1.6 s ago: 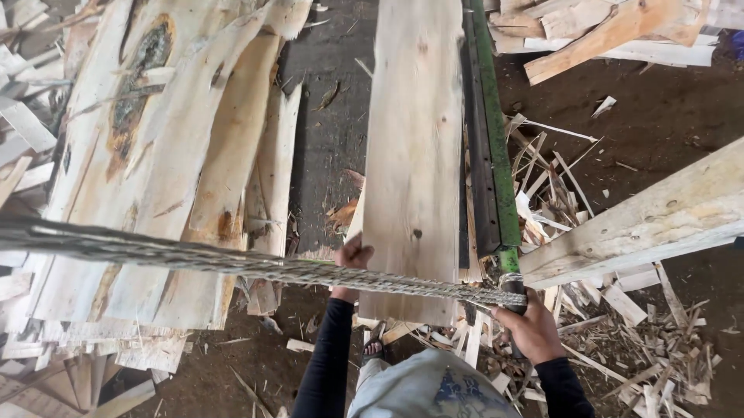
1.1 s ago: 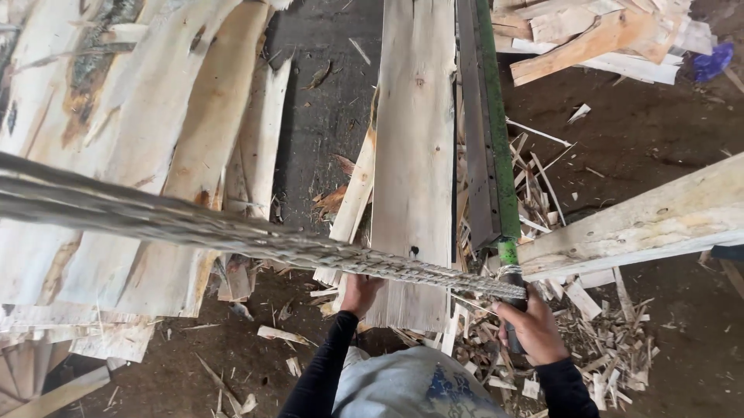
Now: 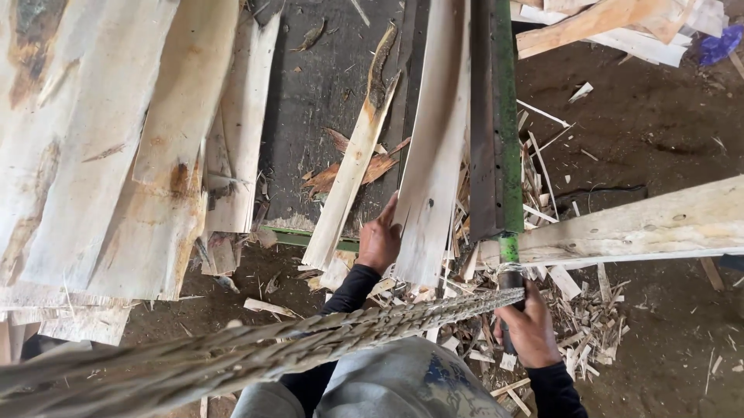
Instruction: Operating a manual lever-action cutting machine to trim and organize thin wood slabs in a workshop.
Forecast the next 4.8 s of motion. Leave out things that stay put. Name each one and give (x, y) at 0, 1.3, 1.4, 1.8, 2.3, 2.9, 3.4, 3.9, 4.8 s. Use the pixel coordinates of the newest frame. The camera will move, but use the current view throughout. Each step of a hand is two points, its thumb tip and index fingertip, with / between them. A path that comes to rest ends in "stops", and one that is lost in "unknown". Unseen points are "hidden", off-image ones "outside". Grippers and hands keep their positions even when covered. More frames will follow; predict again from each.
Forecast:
wide pale veneer sheet with knots: (437, 122) (419, 128) (422, 124) (417, 118) (413, 136) (410, 152) (407, 124) (376, 140) (350, 176)
green cutter lever with blade and black handle: (496, 139) (496, 139) (490, 139) (471, 139) (501, 158) stops
left hand: (396, 230)/(392, 195) (387, 213)/(381, 186) (388, 212)/(380, 187) (385, 213)/(377, 189) (379, 220)/(379, 199) (377, 257)/(371, 253) (349, 240)/(352, 228) (231, 306)/(244, 278) (247, 258)/(257, 265)
right hand: (497, 302)/(501, 292) (511, 294)/(515, 286) (498, 297)/(505, 295) (472, 298)/(479, 285) (505, 294)/(498, 280) (443, 299)/(439, 302) (442, 327)/(441, 318) (377, 271)/(372, 254) (342, 248)/(334, 233)

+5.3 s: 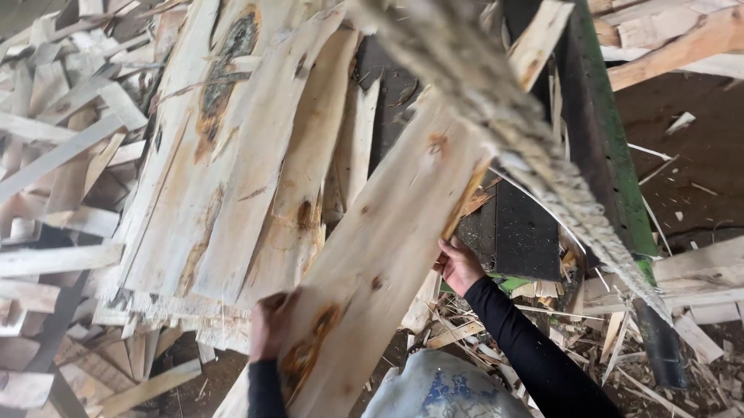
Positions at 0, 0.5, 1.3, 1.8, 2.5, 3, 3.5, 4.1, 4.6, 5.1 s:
wide pale veneer sheet with knots: (389, 238) (349, 276) (274, 189) (273, 202) (279, 240) (260, 192) (293, 203) (340, 224) (358, 236) (345, 238)
green cutter lever with blade and black handle: (607, 168) (607, 168) (607, 168) (607, 168) (607, 168) (607, 168) (613, 164) (612, 178) (594, 193) (601, 178)
long thin wood sliver: (558, 221) (558, 221) (558, 221) (558, 221) (514, 260) (539, 283) (538, 277) hidden hidden hidden
left hand: (296, 293)/(296, 300) (348, 379)/(350, 366) (187, 243)/(192, 227) (107, 215)/(131, 196) (288, 245)/(294, 241) (261, 214)/(262, 214) (306, 215)/(301, 209) (375, 255)/(378, 258) (387, 257)/(383, 253) (381, 257)/(372, 254)
right hand: (444, 239)/(450, 246) (397, 244)/(394, 248) (526, 260)/(493, 244) (507, 258)/(532, 243) (511, 286)/(513, 288) (519, 334)/(519, 332) (639, 332)/(637, 308) (614, 323)/(624, 312) (601, 318)/(621, 305) (627, 340)/(632, 317)

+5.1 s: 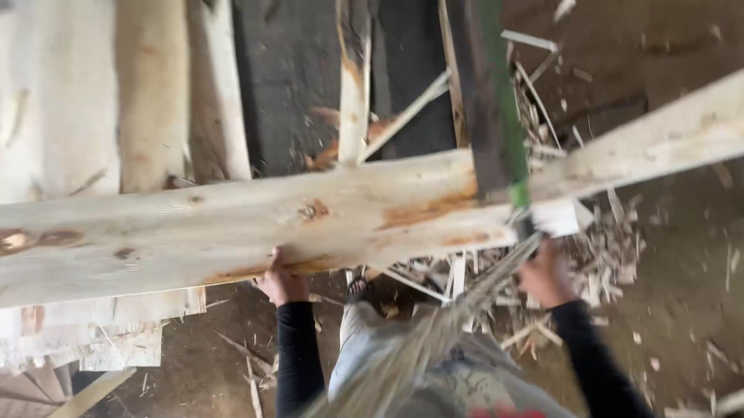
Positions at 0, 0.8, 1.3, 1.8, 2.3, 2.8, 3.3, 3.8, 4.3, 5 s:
wide pale veneer sheet with knots: (221, 232) (217, 227) (213, 226) (170, 114) (341, 16) (397, 49) (393, 19) (409, 30) (413, 29) (404, 31)
green cutter lever with blade and black handle: (491, 104) (475, 118) (508, 78) (503, 83) (503, 83) (503, 83) (503, 65) (490, 62) (500, 59) (483, 78)
left hand: (273, 242)/(263, 239) (276, 250)/(270, 248) (250, 250)/(257, 248) (204, 175)/(191, 150) (299, 86)/(307, 83) (399, 251)/(385, 232) (382, 211)/(378, 188) (391, 200)/(384, 178) (396, 188)/(389, 166) (389, 186)/(380, 168)
right hand: (523, 265)/(525, 245) (483, 251)/(504, 236) (567, 228)/(547, 227) (449, 232)/(462, 211) (464, 210)/(466, 210) (469, 197)/(470, 202) (575, 223)/(528, 215) (515, 246)/(521, 223) (526, 240)/(533, 210) (504, 249)/(514, 227)

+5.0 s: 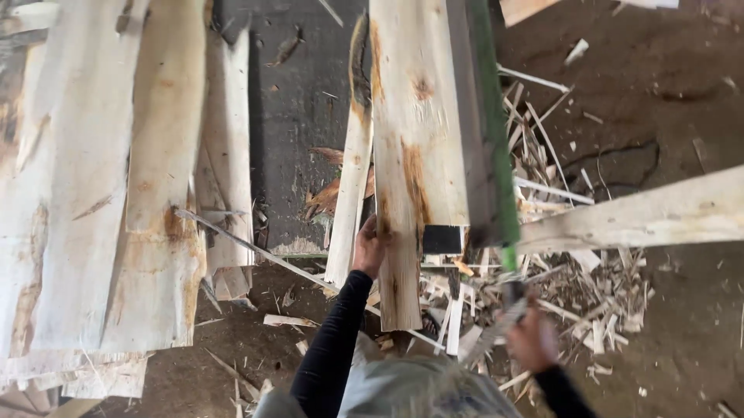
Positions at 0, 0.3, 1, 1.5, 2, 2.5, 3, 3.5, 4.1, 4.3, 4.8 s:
wide pale veneer sheet with knots: (416, 87) (412, 83) (404, 110) (398, 126) (421, 115) (422, 115) (423, 87) (416, 82) (410, 76) (395, 82) (403, 117)
green cutter lever with blade and black handle: (488, 139) (476, 138) (506, 146) (501, 147) (501, 147) (501, 147) (491, 134) (466, 135) (455, 142) (449, 140) (491, 157)
left hand: (391, 231)/(384, 211) (389, 237)/(383, 218) (364, 272)/(358, 247) (373, 273)/(363, 239) (403, 239)/(377, 223) (407, 237)/(398, 234) (409, 190)/(394, 175) (403, 179)/(390, 165) (394, 172)/(375, 156) (387, 176)/(378, 169) (382, 210)/(378, 208)
right hand: (499, 308)/(511, 286) (483, 305)/(488, 294) (537, 310)/(513, 303) (398, 342)/(395, 310) (464, 310)/(447, 307) (473, 309)/(485, 302) (502, 317)/(510, 285) (478, 303)/(490, 281) (450, 304)/(452, 301) (476, 294)/(478, 289) (509, 291)/(484, 283)

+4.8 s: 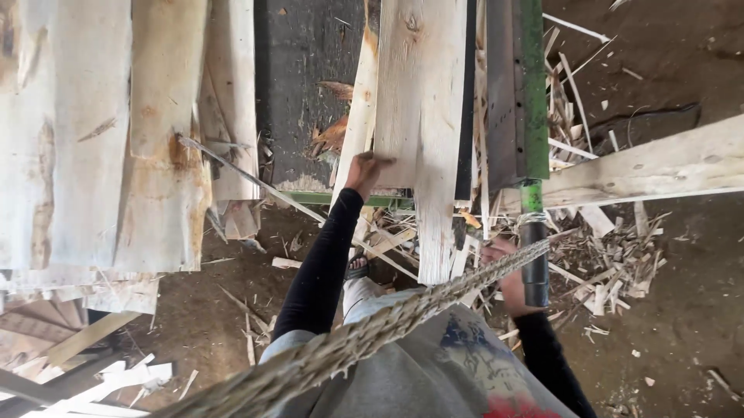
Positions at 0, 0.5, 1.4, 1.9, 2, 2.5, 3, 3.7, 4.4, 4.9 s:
wide pale veneer sheet with knots: (421, 58) (436, 50) (429, 56) (403, 24) (410, 24) (370, 73) (368, 104) (293, 83) (323, 144) (311, 137)
left hand: (392, 161)/(389, 159) (406, 144)/(406, 137) (407, 146)/(410, 128) (453, 153)/(430, 127) (446, 168)/(424, 143) (371, 121)/(378, 113) (349, 152)/(354, 142) (297, 80)/(314, 76) (311, 156)/(324, 155) (333, 199)/(334, 188)
right hand: (520, 249)/(494, 240) (457, 293)/(453, 289) (459, 293)/(472, 276) (462, 275)/(446, 266) (462, 273)/(447, 265) (445, 288)/(459, 276) (454, 266)/(463, 248) (440, 251)/(430, 224) (465, 272)/(490, 246) (488, 256)/(490, 250)

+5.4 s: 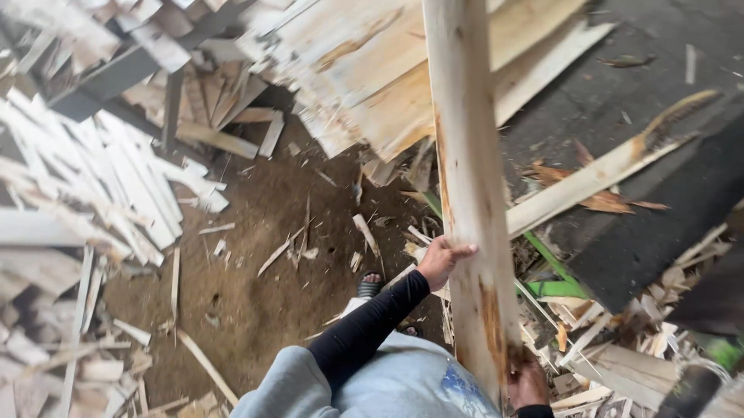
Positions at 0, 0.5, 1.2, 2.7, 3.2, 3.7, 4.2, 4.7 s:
wide pale veneer sheet with knots: (467, 151) (375, 185) (135, 208) hidden hidden hidden hidden hidden
green cutter lever with blade and black handle: (721, 296) (721, 296) (721, 296) (721, 296) (721, 296) (721, 296) outside outside
narrow wood strip with curved bark tip: (593, 176) hidden hidden (641, 213) (623, 235) (656, 283) (679, 299) (679, 293)
left hand: (473, 247)/(477, 240) (405, 330)/(405, 309) (178, 368)/(140, 376) (445, 281)/(452, 273) (546, 276)/(552, 270) (544, 286)/(543, 282) (588, 243)/(593, 240) (592, 234)/(595, 229)
right hand: (518, 351)/(516, 340) (484, 338)/(484, 333) (261, 307)/(267, 286) (528, 271)/(565, 264) (523, 305)/(527, 299) outside outside outside

